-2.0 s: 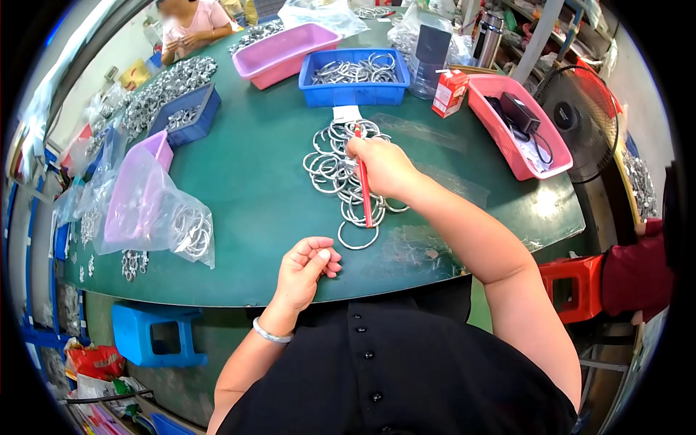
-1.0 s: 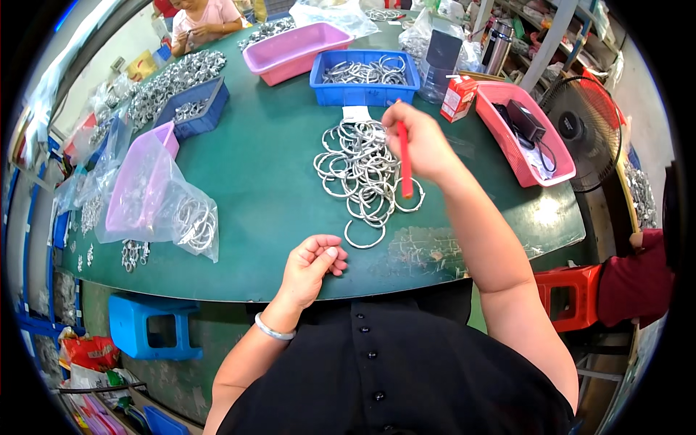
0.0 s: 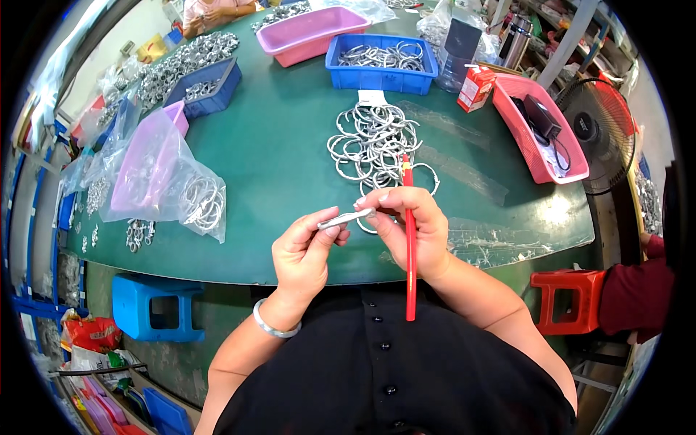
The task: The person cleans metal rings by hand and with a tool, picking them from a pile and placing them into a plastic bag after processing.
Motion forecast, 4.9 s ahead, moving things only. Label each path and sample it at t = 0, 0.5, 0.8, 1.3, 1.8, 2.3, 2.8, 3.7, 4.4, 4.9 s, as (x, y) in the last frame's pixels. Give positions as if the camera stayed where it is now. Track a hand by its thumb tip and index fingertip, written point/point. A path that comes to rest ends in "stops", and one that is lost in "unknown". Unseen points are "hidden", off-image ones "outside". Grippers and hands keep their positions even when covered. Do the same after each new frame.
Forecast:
red pencil: (410, 237) (417, 231) (415, 232) (412, 236) (427, 228) (427, 223) (422, 231) (434, 214) (432, 215) (446, 210)
silver hinged metal ring: (347, 219) (372, 211) (375, 212) (355, 209) (350, 216) (348, 213) (345, 211) (344, 222) (347, 226) (343, 228)
left hand: (333, 228)/(335, 211) (350, 233)/(352, 222) (354, 230)/(356, 219) (325, 213)/(330, 201) (321, 206)/(330, 206) (326, 218)/(340, 213) (318, 210)/(333, 221) (318, 213)/(326, 231) stops
right hand: (374, 216)/(382, 200) (368, 216)/(374, 193) (366, 219)/(370, 197) (366, 232)/(368, 208) (381, 203)/(377, 207) (380, 204)/(376, 202) (375, 209)/(373, 210) (381, 221)/(384, 234) (375, 224)/(379, 237) (412, 194)/(397, 208)

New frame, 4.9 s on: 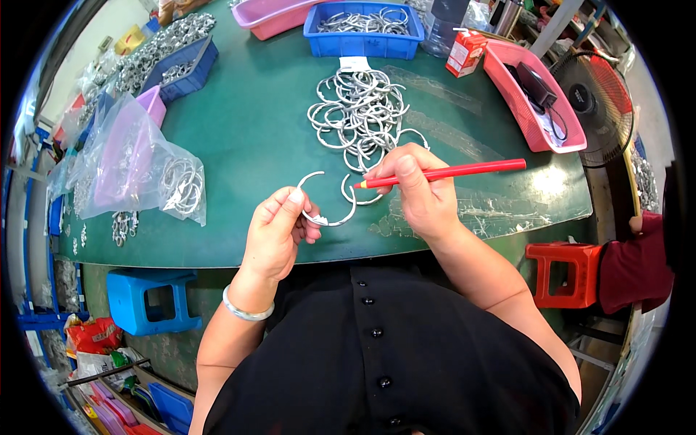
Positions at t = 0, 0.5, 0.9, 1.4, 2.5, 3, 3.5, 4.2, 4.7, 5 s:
red pencil: (438, 175) (427, 198) (425, 201) (436, 189) (438, 195) (442, 193) (448, 190) (451, 192) (467, 197) (454, 202)
silver hinged metal ring: (326, 199) (322, 195) (327, 201) (322, 197) (282, 171) (77, 149) (80, 146) hidden hidden hidden
silver hinged metal ring: (361, 187) (361, 187) (361, 187) (361, 187) (361, 187) (361, 187) (361, 187) (361, 187) (375, 195) (376, 186)
left hand: (297, 190)/(305, 209) (291, 187)/(301, 205) (295, 189)/(305, 209) (293, 186)/(305, 205) (249, 176)/(267, 186) (61, 169)/(77, 168) (66, 162)/(78, 162) (310, 211)/(310, 196) (360, 207)/(361, 203) (355, 209)/(360, 203)
right hand: (399, 157)/(383, 175) (361, 207)/(368, 212) (355, 209)/(364, 208) (384, 178)/(377, 184) (396, 178)/(377, 175) (402, 175)/(386, 172) (409, 171)/(394, 171) (411, 167)/(402, 158) (435, 168)/(424, 161) (417, 178)/(406, 166)

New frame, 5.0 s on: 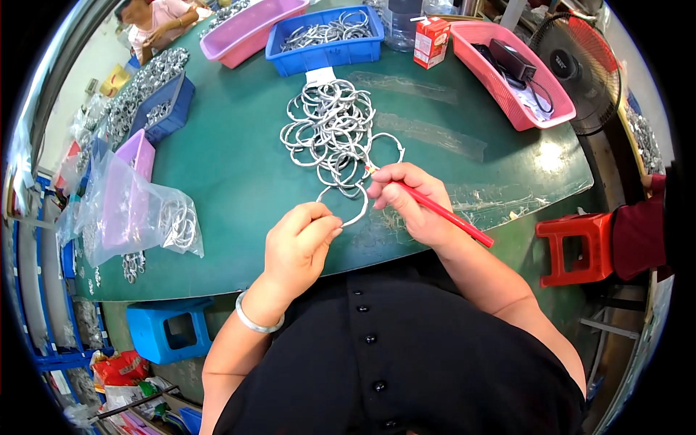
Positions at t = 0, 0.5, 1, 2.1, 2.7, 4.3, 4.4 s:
red pencil: (430, 204) (424, 188) (422, 186) (425, 198) (422, 206) (410, 234) (409, 235)
silver hinged metal ring: (341, 204) (340, 203) (339, 203) (337, 206) (336, 204) (319, 221) (319, 221)
left hand: (332, 226)/(335, 220) (325, 231)/(310, 190) (319, 234)/(303, 189) (313, 240)/(276, 191) (339, 239)/(333, 218) (302, 227)/(306, 209) (301, 227)/(307, 208)
right hand: (387, 187)/(375, 176) (374, 191)/(369, 176) (372, 188)/(369, 175) (371, 198)/(367, 178) (365, 204)/(363, 182) (359, 219)/(357, 199) (358, 220)/(355, 201)

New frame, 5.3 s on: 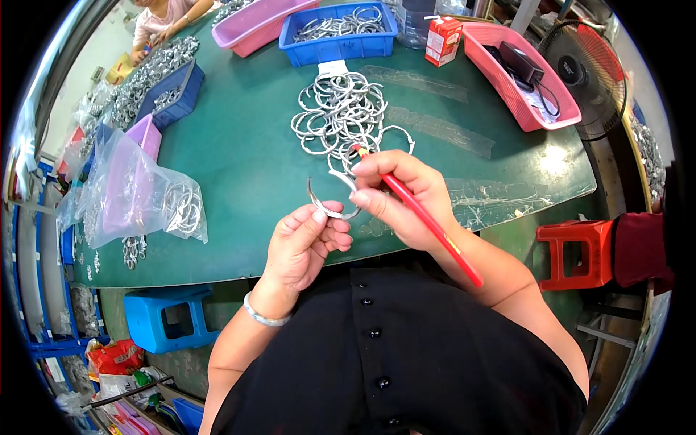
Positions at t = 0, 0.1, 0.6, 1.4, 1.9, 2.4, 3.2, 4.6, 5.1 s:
red pencil: (419, 213) (422, 206) (425, 199) (445, 192) (436, 205) (437, 211) (435, 204) (419, 191) (413, 188)
silver hinged metal ring: (334, 195) (336, 191) (336, 188) (325, 189) (326, 192) (327, 195) (295, 179) (294, 188) (294, 199)
left hand: (316, 209)/(336, 206) (314, 209)/(335, 206) (309, 203)/(328, 202) (317, 208)/(318, 206) unknown
right hand: (358, 200)/(357, 172) (362, 189)/(360, 168) (369, 179)/(363, 167) (385, 195)/(374, 187) (365, 213)/(371, 206) (361, 214)/(369, 208) (365, 208)/(370, 210) (366, 198)/(362, 206) (365, 197)/(359, 207)

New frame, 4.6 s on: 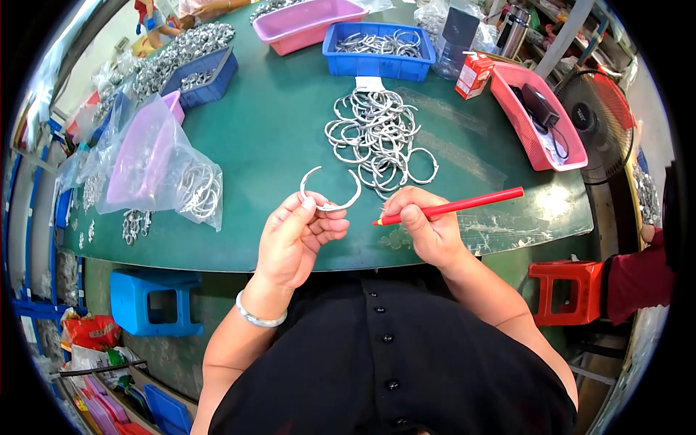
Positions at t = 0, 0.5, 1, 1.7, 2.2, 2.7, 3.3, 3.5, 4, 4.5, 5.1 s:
red pencil: (448, 208) (444, 205) (444, 204) (458, 199) (471, 206) (478, 214) (460, 216) (456, 217) (432, 226) (407, 243) (420, 246)
silver hinged metal ring: (331, 188) (327, 199) (314, 204) (128, 139) hidden hidden hidden hidden hidden hidden hidden
silver hinged metal ring: hidden hidden hidden hidden hidden (342, 135) (315, 175) (321, 179) (328, 195) (340, 210) (341, 212)
silver hinged metal ring: hidden hidden hidden hidden hidden hidden (340, 156) (343, 161) (345, 179) (330, 185) (330, 185)
silver hinged metal ring: hidden hidden hidden hidden hidden hidden (352, 140) (354, 138) (340, 157) stops
left hand: (305, 197)/(322, 200) (298, 195)/(318, 199) (301, 203)/(317, 203) (125, 158)/(125, 152) (196, 136)/(196, 120) (347, 167)/(349, 158) (296, 172)/(301, 176) (301, 178)/(306, 182) (304, 194)/(310, 199) (333, 219)/(348, 217) (325, 214)/(339, 200)
right hand: (401, 207)/(393, 215) (402, 206)/(389, 216) (402, 202)/(393, 215) (421, 194)/(409, 206) (432, 185)/(420, 183) (441, 190)/(431, 186) (422, 193)/(412, 188) (416, 193)/(406, 185) (386, 207)/(383, 194) (357, 226)/(357, 205) (374, 224)/(374, 213)

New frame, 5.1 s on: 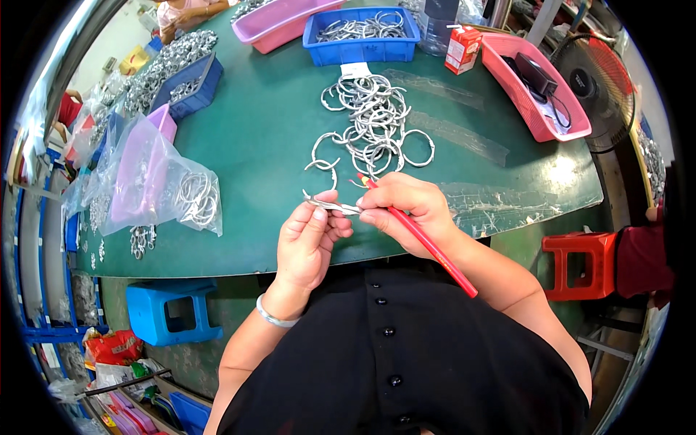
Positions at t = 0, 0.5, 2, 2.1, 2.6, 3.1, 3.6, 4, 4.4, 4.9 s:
red pencil: (418, 234) (427, 225) (422, 218) (422, 218) (425, 216) (424, 216) (445, 209) (447, 213) stops
silver hinged metal ring: (334, 206) (350, 204) (345, 194) stops
left hand: (319, 209)/(333, 193) (326, 215)/(330, 198) (326, 207)/(332, 202) (320, 203)/(329, 202) (315, 198)/(331, 205) (314, 200)/(329, 205) (321, 205)/(332, 209) stops
right hand: (368, 215)/(366, 204) (380, 201)/(379, 190) (373, 199)/(368, 191) (373, 198)/(367, 191) (373, 197)/(368, 191) (376, 196)/(369, 188) (376, 215)/(391, 214) stops

